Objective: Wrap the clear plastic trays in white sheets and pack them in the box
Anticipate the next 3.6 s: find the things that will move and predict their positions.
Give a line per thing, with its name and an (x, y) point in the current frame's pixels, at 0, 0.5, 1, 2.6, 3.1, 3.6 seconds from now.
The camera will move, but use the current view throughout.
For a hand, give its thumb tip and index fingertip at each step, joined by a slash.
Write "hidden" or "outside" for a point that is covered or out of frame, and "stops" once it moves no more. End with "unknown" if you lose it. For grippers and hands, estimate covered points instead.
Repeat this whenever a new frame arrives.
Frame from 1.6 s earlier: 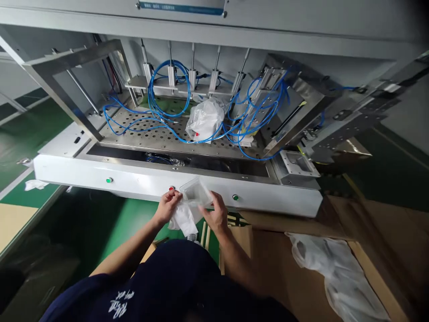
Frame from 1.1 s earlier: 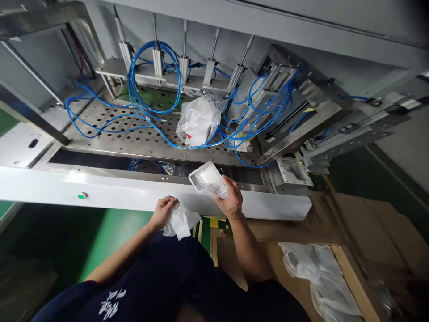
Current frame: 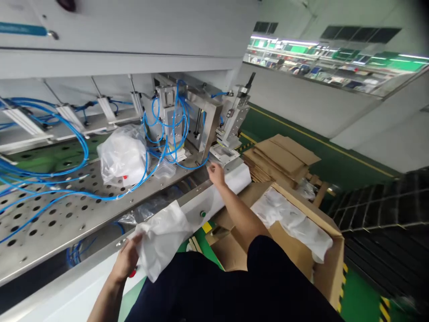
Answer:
white wrapping sheet: (161, 238) (175, 235) (191, 234) (207, 224) (242, 247) (258, 251)
clear plastic tray: (223, 153) (222, 153) hidden (221, 230) (249, 255) (268, 266)
left hand: (145, 236)/(144, 239) (167, 219)/(163, 225) (189, 251)/(188, 246) (195, 214)/(193, 217) (235, 226)/(235, 224) (271, 244)/(265, 244)
right hand: (208, 167)/(209, 163) (226, 156)/(228, 160) unknown

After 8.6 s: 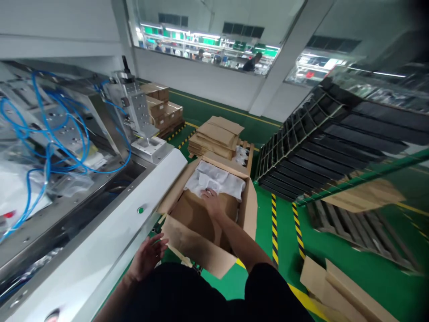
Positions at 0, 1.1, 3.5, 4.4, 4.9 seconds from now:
clear plastic tray: (72, 185) (72, 185) (90, 195) (153, 158) (145, 145)
white wrapping sheet: hidden (207, 181) (192, 185) (192, 185) hidden
left hand: (151, 236)/(162, 235) (149, 237)/(161, 235) (106, 202)/(84, 191) (93, 235)/(79, 227) (96, 235)/(81, 222)

